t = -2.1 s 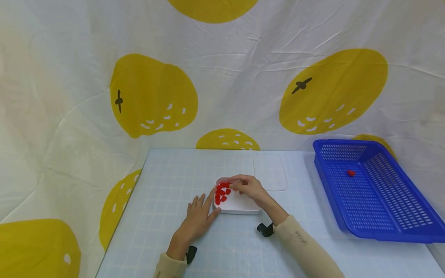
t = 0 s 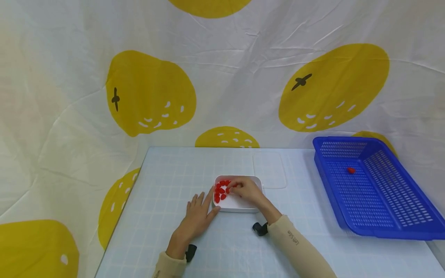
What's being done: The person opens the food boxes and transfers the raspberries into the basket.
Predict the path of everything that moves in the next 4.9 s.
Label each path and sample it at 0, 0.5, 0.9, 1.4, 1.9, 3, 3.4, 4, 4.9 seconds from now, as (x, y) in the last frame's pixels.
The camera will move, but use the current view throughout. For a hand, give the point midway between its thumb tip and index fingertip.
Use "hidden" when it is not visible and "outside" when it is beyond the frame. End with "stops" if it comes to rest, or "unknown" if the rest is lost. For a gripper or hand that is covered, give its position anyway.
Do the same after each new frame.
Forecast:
red raspberry: (227, 191) (229, 185) (238, 179) (258, 172) (293, 161) (339, 158) (335, 170) stops
right hand: (228, 190) (230, 185) (239, 179) (260, 172) (296, 162) (343, 159) (343, 156) (322, 142) (244, 170)

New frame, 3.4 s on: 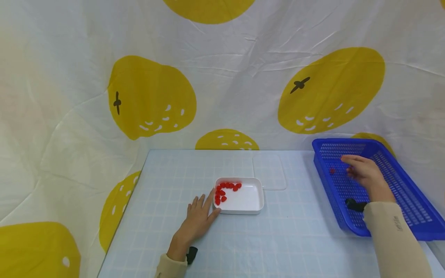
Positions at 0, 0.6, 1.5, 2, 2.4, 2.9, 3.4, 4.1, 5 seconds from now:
red raspberry: (224, 199) (224, 199) (224, 199) (224, 199) (224, 199) (224, 199) (224, 200) (223, 197) (227, 188)
right hand: (342, 158) (320, 144) (244, 172) (228, 185) (223, 196) (224, 199) (224, 201) (223, 199) (227, 188)

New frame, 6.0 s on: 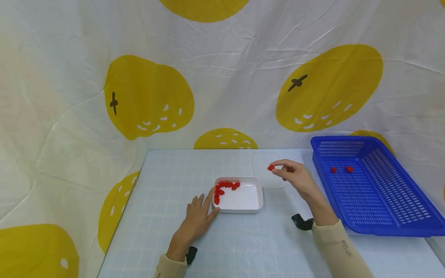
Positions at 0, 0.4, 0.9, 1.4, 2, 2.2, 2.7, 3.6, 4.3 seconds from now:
red raspberry: (270, 168) (303, 156) (339, 149) (338, 158) (347, 189) stops
right hand: (272, 169) (306, 157) (339, 151) (339, 160) (325, 147) (304, 150) (252, 168) (221, 188) (220, 196)

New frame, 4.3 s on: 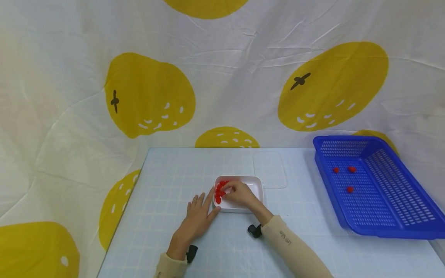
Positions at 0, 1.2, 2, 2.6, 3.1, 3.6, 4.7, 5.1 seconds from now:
red raspberry: (222, 193) (225, 192) (244, 177) (283, 164) (324, 148) hidden (346, 187) (346, 187)
right hand: (221, 196) (223, 193) (245, 179) (284, 165) (326, 150) unknown

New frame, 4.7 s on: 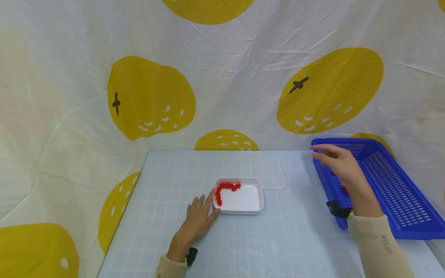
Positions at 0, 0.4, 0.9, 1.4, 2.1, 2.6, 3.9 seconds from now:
right hand: (314, 152) (268, 165) (238, 178) (224, 189) (219, 199) (219, 203) (222, 199)

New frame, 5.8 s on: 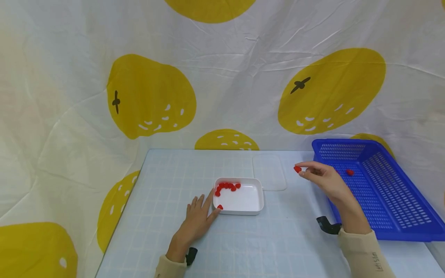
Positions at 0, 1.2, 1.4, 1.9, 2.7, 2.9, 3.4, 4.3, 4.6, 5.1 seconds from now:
red raspberry: (298, 168) (337, 165) (339, 166) (343, 168) (349, 172) stops
right hand: (300, 171) (343, 163) (340, 159) (299, 160) (238, 184) (230, 189) (222, 199) (219, 210) (220, 210) (222, 203)

